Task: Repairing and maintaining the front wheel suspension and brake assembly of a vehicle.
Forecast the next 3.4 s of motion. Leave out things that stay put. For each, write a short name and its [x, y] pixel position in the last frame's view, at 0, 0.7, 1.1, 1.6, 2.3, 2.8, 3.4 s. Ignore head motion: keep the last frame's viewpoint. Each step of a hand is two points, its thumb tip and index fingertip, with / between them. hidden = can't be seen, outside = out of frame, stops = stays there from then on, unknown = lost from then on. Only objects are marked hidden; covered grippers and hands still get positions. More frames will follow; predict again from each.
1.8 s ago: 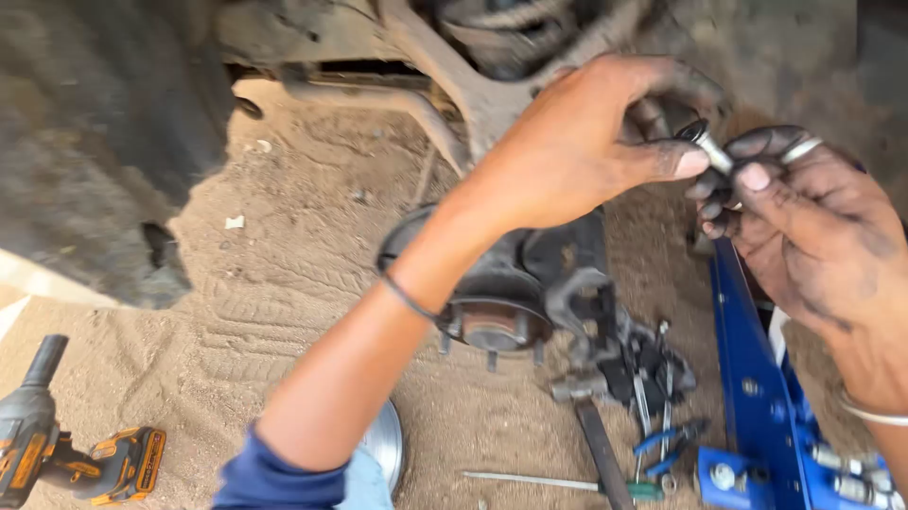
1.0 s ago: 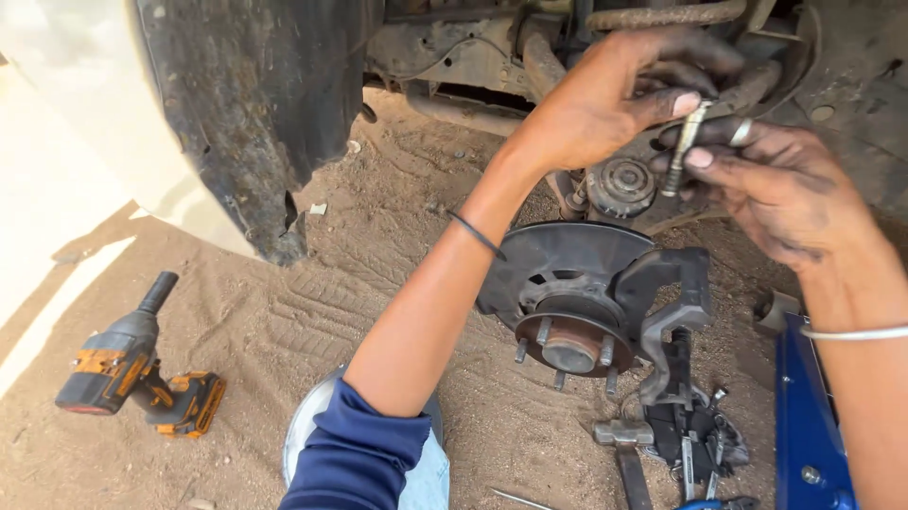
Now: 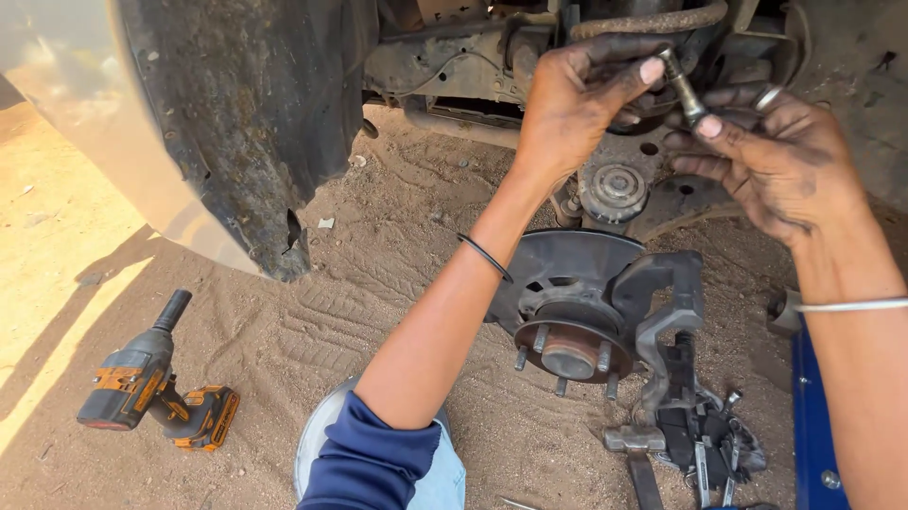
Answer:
steel caliper guide pin: [684, 91] [715, 92] [711, 100] [708, 104] [639, 142] [627, 147] [632, 160]
left hand: [655, 72]/[660, 45] [694, 106]/[702, 69] [704, 95]/[715, 66] [707, 97]/[710, 69] [604, 151]/[609, 131] [593, 147]/[597, 133] [598, 162]/[600, 148]
right hand: [707, 124]/[703, 105] [749, 93]/[736, 82] [738, 100]/[717, 99] [732, 107]/[712, 110] [670, 142]/[679, 135] [653, 158]/[665, 144] [664, 167]/[673, 152]

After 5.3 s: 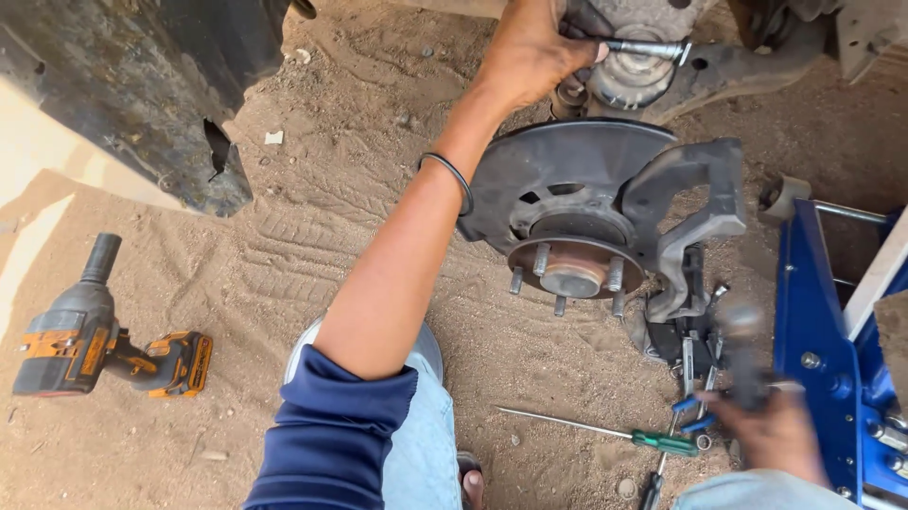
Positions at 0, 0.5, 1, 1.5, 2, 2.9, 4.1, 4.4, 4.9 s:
steel caliper guide pin: [643, 48] [665, 38] [668, 51] [656, 79] [665, 72] [670, 53] [667, 51] [671, 57] [703, 67]
small sledge hammer with dark handle: [743, 361] [740, 318] [735, 247] [722, 66] [728, 49] hidden [859, 112] [726, 320] [653, 427]
left hand: [605, 50]/[602, 33] [619, 52]/[622, 32] [625, 61]/[608, 39] [624, 82]/[613, 63] [619, 77]/[605, 56] [624, 60]/[592, 42] [628, 49]/[622, 45] [640, 39]/[638, 23] [707, 19]/[700, 14]

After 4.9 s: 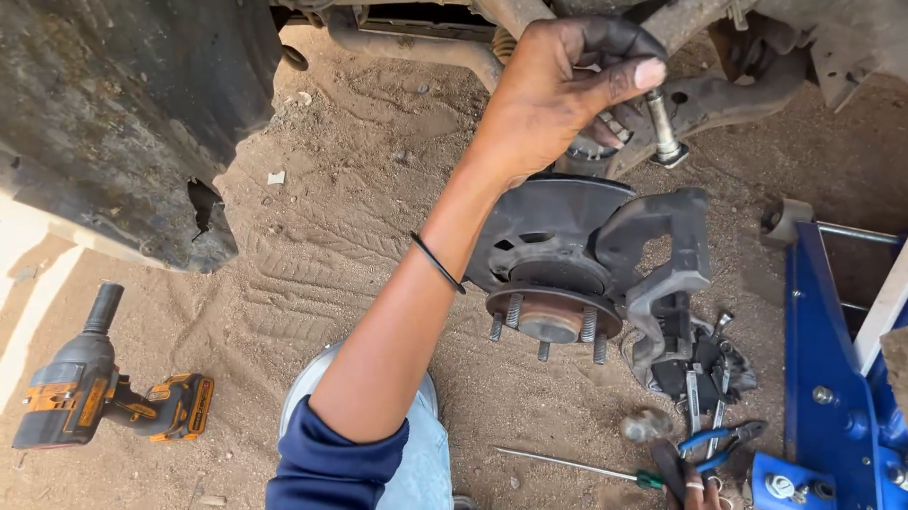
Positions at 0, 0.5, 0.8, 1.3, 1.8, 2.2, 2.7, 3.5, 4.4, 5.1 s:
steel caliper guide pin: [660, 120] [692, 127] [718, 43] [753, 11] [794, 27] [788, 33] outside [737, 17] [717, 36] outside
left hand: [655, 75]/[654, 64] [712, 66]/[693, 60] outside/[674, 4] [687, 46]/[685, 14] [744, 120]/[735, 51] [793, 124]/outside [751, 60]/outside [721, 79]/outside [712, 96]/outside [714, 56]/outside
right hand: [664, 479]/[679, 451] [803, 204]/[780, 215] [773, 75]/[746, 70] [827, 16]/outside outside outside [761, 6]/outside [738, 14]/outside [718, 50]/outside outside

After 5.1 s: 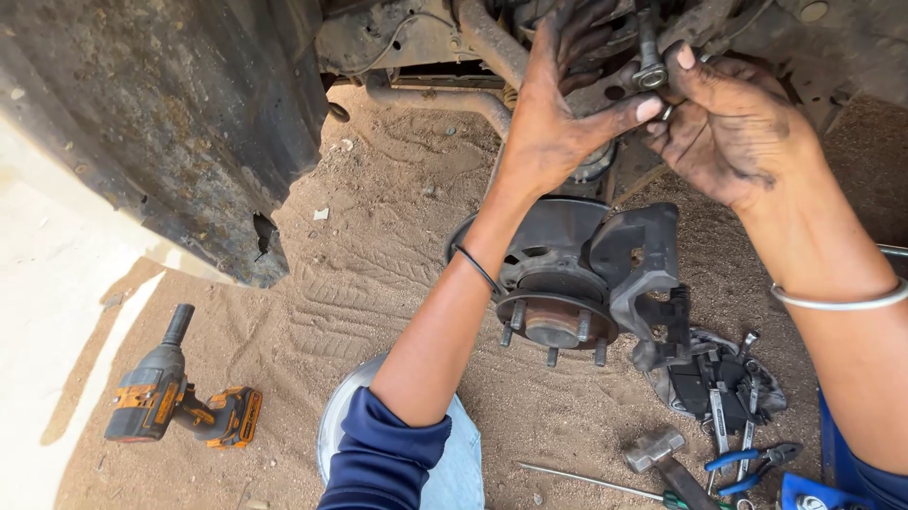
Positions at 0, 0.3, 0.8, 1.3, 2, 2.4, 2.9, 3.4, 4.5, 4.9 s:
steel caliper guide pin: [648, 50] [633, 50] [624, 62] [620, 66] [623, 73] [646, 86] [656, 82] [655, 79] [656, 73] [699, 132]
left hand: [652, 113]/[598, 6] [644, 111]/[593, 4] [636, 116]/[609, 27] [631, 114]/[607, 32] [626, 118]/[600, 47] [653, 129]/[625, 61] [657, 132]/[630, 61] [659, 125]/[629, 49] [655, 132]/[627, 27] [625, 126]/[608, 68]
right hand: [686, 57]/[673, 67] [681, 59]/[660, 74] [653, 73]/[648, 78] [660, 78]/[655, 103] [681, 65]/[654, 67] [673, 75]/[659, 80] [684, 81]/[670, 78] [693, 69]/[660, 78] [665, 84]/[668, 86] [735, 127]/[748, 116]

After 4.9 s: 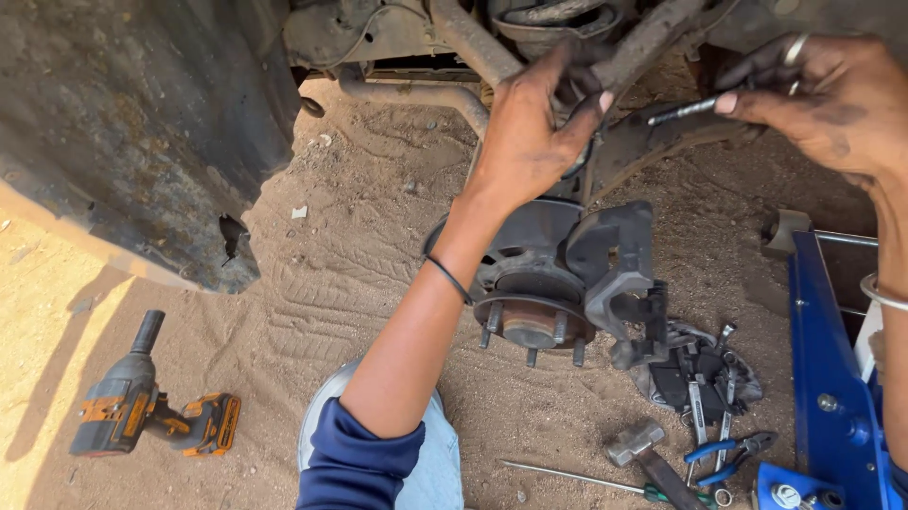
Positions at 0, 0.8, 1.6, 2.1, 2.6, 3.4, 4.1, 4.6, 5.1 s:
steel caliper guide pin: [691, 109] [651, 169] [627, 188] [609, 203] [602, 219] [615, 220] [613, 220] [607, 219] [600, 218]
left hand: [612, 102]/[593, 39] [602, 147]/[610, 124] [547, 122]/[549, 100] [519, 133]/[520, 109] [517, 136]/[520, 111] [518, 145]/[526, 115] [543, 150]/[548, 127] [613, 228]/[566, 238] [617, 230]/[563, 238]
right hand: [728, 103]/[742, 90] [645, 140]/[647, 141] [628, 169]/[618, 174] [599, 190]/[591, 193] [597, 216]/[600, 233] [594, 215]/[596, 230] [603, 210]/[594, 239] [636, 178]/[621, 204] [614, 189]/[610, 211]

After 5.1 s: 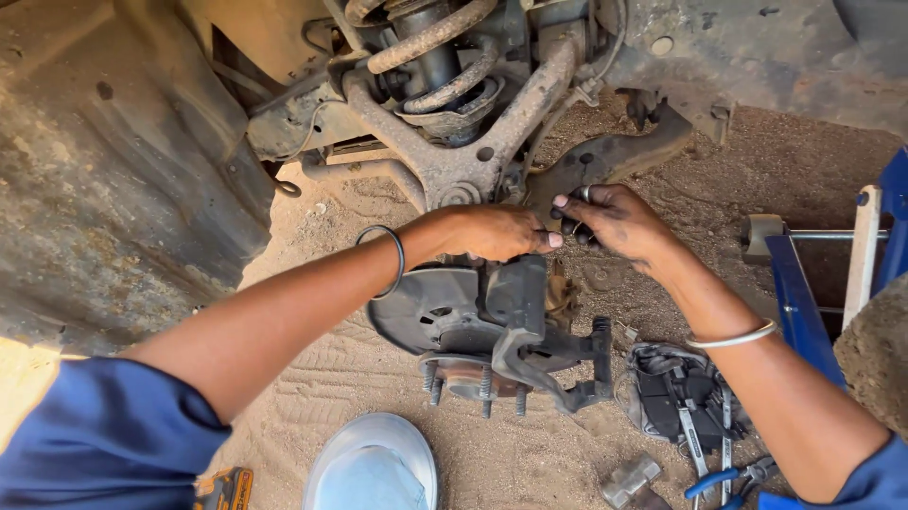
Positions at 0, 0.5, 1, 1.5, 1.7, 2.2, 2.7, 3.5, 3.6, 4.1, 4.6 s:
small sledge hammer with dark handle: [641, 493] [641, 493] [649, 502] [683, 456] [664, 310] [551, 198] [606, 166] [659, 135] [599, 193] [598, 208] [549, 208]
left hand: [566, 241]/[523, 256] [545, 222]/[521, 229] [521, 211]/[509, 212] [511, 195]/[505, 199] [512, 204]/[505, 222] [448, 174]/[441, 180] [403, 157]/[401, 166] [414, 169]/[381, 173] [414, 173]/[380, 175] [423, 183]/[388, 183] [419, 180]/[374, 176]
right hand: [559, 201]/[565, 220] [558, 198]/[567, 209] [657, 491]/[685, 467] [704, 487]/[735, 480] [682, 337]/[736, 332] [615, 220]/[644, 199] [675, 157]/[675, 159] [643, 209]/[650, 184] [663, 198]/[672, 175] [705, 181]/[713, 170] [635, 219]/[649, 196]

